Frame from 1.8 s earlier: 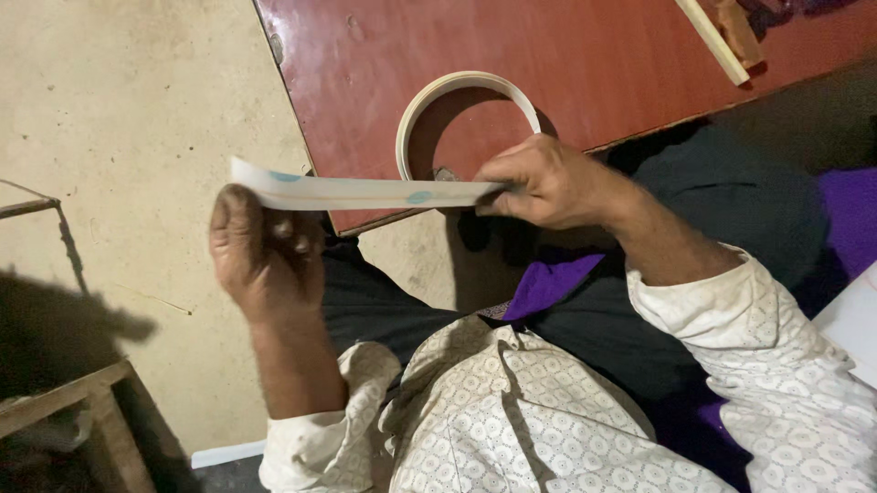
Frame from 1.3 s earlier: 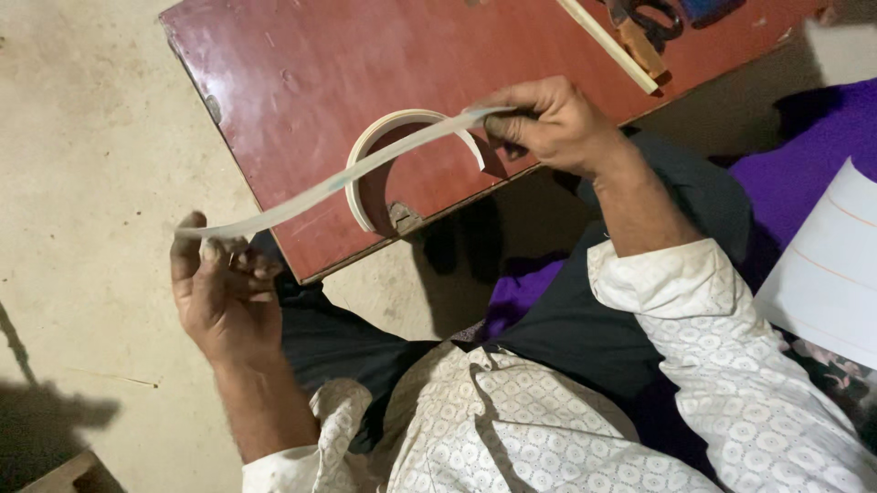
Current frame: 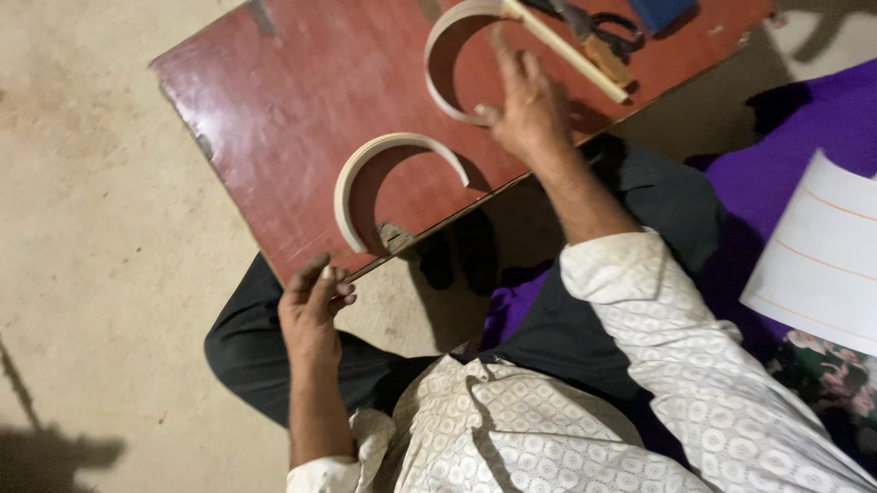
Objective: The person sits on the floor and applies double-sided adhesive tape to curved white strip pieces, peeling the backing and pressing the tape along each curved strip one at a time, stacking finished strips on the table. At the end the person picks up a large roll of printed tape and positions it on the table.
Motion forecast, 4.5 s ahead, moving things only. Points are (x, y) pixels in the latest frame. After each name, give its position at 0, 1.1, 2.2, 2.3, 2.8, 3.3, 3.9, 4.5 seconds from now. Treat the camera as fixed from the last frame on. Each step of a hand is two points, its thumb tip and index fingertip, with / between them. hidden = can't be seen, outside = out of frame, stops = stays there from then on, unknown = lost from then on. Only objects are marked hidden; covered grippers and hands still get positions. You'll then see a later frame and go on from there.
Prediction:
white strip with blue dots: hidden hidden hidden hidden hidden (390, 139) (360, 97) (400, 282)
bunch of curved white strips: (373, 147) (375, 148) (352, 141) (352, 141) (349, 142) (349, 142) stops
left hand: (326, 272)/(327, 258) (350, 214)/(323, 207) (341, 218)/(320, 212) (343, 219)/(322, 214) (344, 216)/(327, 212) (348, 209)/(328, 207) (353, 200)/(331, 194) (421, 269)/(405, 231)
right hand: (476, 108)/(499, 29) (455, 188)/(469, 163) (471, 149)/(457, 113) (468, 154)/(457, 116) (464, 155)/(459, 119) (467, 157)/(465, 123) (482, 94)/(485, 62) (430, 250)/(413, 230)

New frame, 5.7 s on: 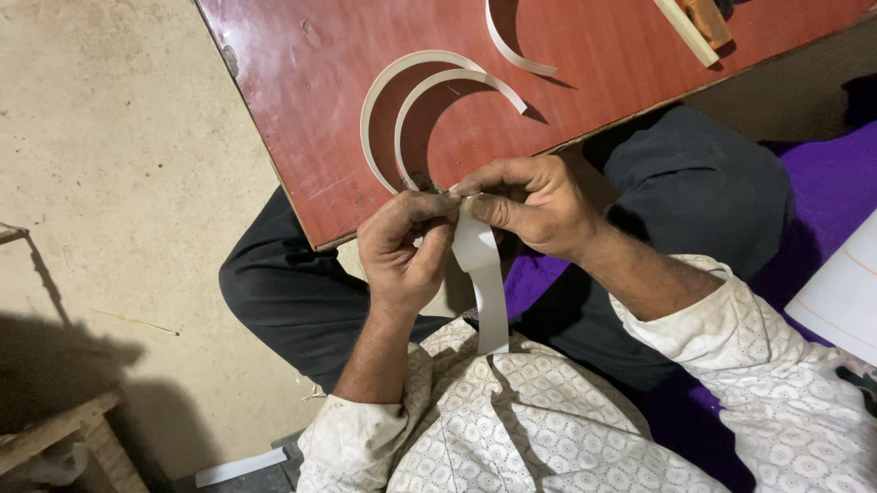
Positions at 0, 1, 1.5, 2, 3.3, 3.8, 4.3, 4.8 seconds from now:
white strip with blue dots: (482, 274) (476, 278) (509, 268) (491, 271) (454, 296) (503, 287) (519, 305) (510, 280)
left hand: (445, 219)/(448, 211) (444, 222)/(446, 223) (459, 226)/(451, 201) (455, 221)/(451, 204) (431, 198)/(419, 207) (449, 235)/(455, 239) (456, 241)/(446, 242) (433, 230)/(427, 240)
right hand: (476, 208)/(462, 195) (472, 213)/(460, 205) (476, 207)/(470, 192) (473, 209)/(470, 198) (466, 184)/(470, 175) (470, 239)/(449, 223) (467, 231)/(457, 219) (493, 168)/(502, 159)

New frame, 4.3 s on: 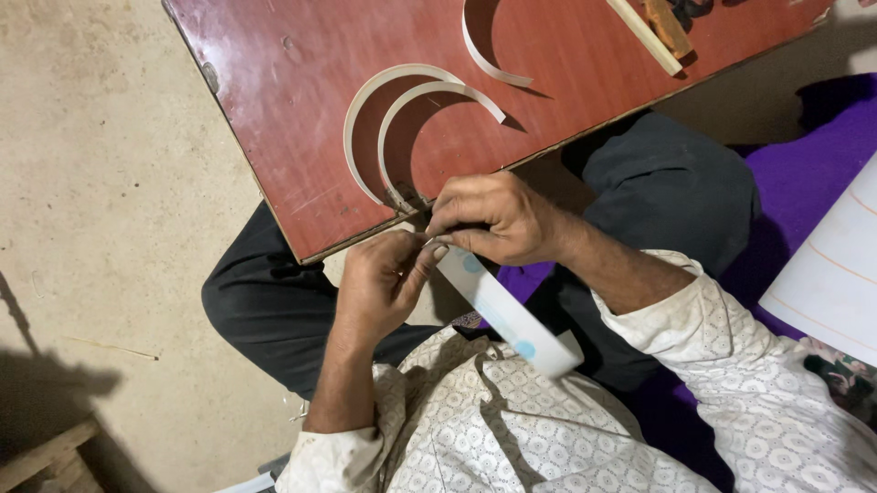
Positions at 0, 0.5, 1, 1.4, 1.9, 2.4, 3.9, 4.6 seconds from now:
white strip with blue dots: (504, 312) (496, 286) (492, 173) (465, 262) (446, 271) (497, 132) hidden (458, 19)
white strip with blue dots: (407, 96) (407, 96) (407, 96) (407, 96) (407, 96) (407, 96) (407, 96) (369, 77)
left hand: (440, 251)/(430, 253) (416, 240)/(411, 250) (507, 298)/(512, 278) (372, 192)/(326, 150) (371, 204)/(340, 169) (365, 212)/(357, 191) (384, 233)/(380, 225) (370, 137)/(358, 140)
right hand: (450, 240)/(440, 229) (474, 178)/(482, 169) (479, 153)/(473, 133) (448, 252)/(427, 195) (441, 271)/(416, 203) (520, 141)/(500, 125) unknown

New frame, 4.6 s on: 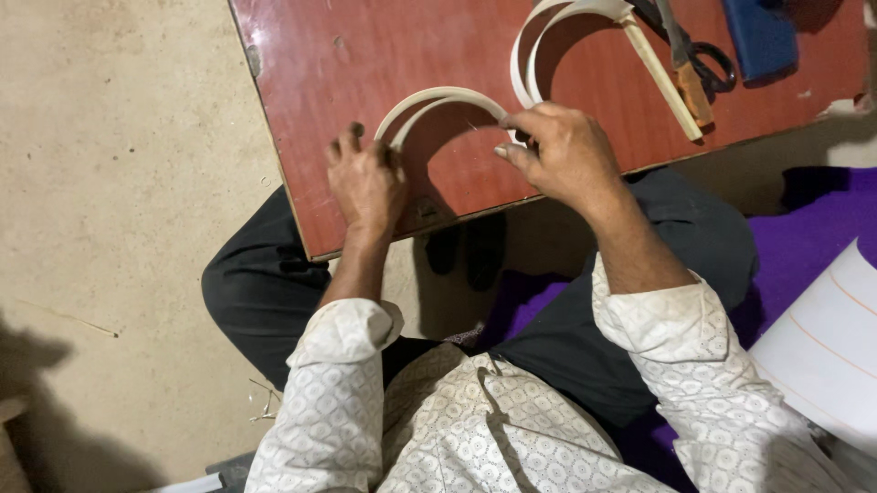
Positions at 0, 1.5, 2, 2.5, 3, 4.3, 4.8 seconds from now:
white strip with blue dots: (436, 101) (486, 264) (492, 285) (492, 289) (483, 296) (472, 307) (498, 311)
left hand: (397, 148)/(385, 149) (427, 171)/(416, 143) (444, 217)/(444, 193) (443, 223)/(444, 205) (449, 226)/(445, 209) (414, 235)/(421, 236) (445, 250)/(438, 241)
right hand: (502, 152)/(508, 126) (443, 232)/(428, 207) (475, 200)/(461, 189) (474, 211)/(463, 194) (473, 215)/(467, 202) (459, 211)/(446, 197) (458, 239)/(454, 226)

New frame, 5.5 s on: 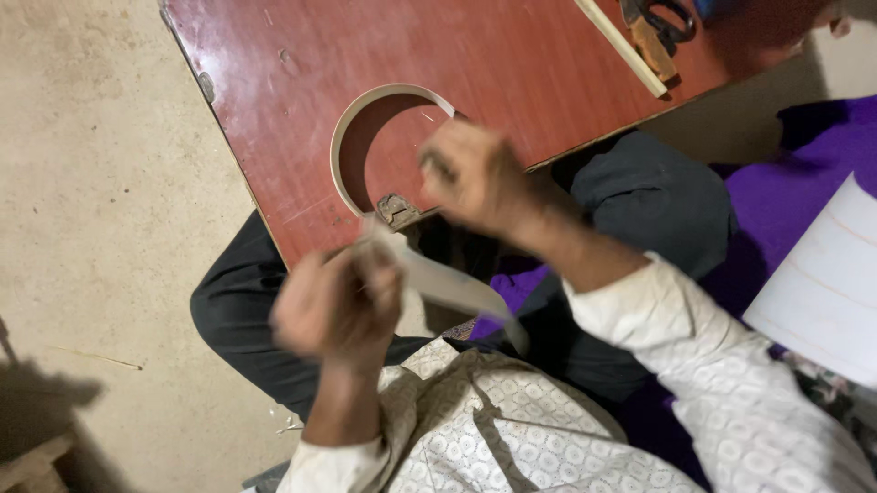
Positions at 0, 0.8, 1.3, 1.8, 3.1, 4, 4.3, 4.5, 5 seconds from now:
white strip with blue dots: (452, 288) (460, 222) (433, 272) (439, 319) (458, 322) (428, 264) (460, 307) (472, 294) (483, 291)
left hand: (376, 237)/(364, 249) (437, 275)/(419, 246) (359, 197)/(339, 157) (383, 231)/(389, 213) (404, 234)/(404, 228) (384, 227)/(386, 231) (410, 239)/(413, 236) (412, 244)/(411, 240) (413, 227)/(408, 238)
right hand: (427, 172)/(429, 163) (418, 194)/(408, 186) (400, 233)/(389, 203) (418, 217)/(401, 205) (421, 222)/(419, 218) (436, 171)/(428, 165) (432, 244)/(415, 233) (426, 234)/(418, 227) (424, 222)/(424, 211)

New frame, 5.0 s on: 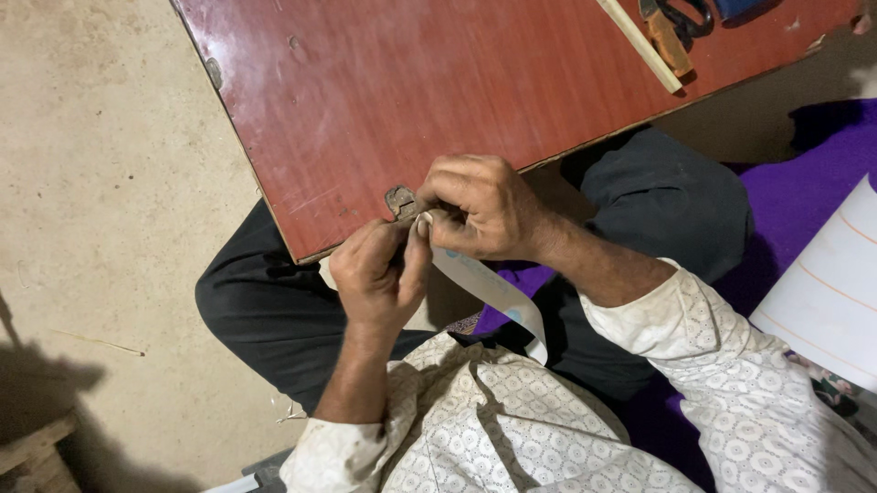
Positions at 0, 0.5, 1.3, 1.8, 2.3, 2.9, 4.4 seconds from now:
white strip with blue dots: (491, 288) (340, 113) (494, 121) (493, 129) (589, 35) outside outside
left hand: (423, 222)/(417, 233) (390, 245)/(388, 237) (458, 272)/(467, 256) (443, 264)/(434, 254) (422, 239)/(398, 205) (452, 270)/(447, 251) (465, 269)/(457, 258)
right hand: (433, 218)/(433, 207) (473, 158)/(447, 165) (499, 84)/(495, 93) (517, 78)/(516, 80) (600, 27)/(609, 25) outside (458, 190)/(456, 160)

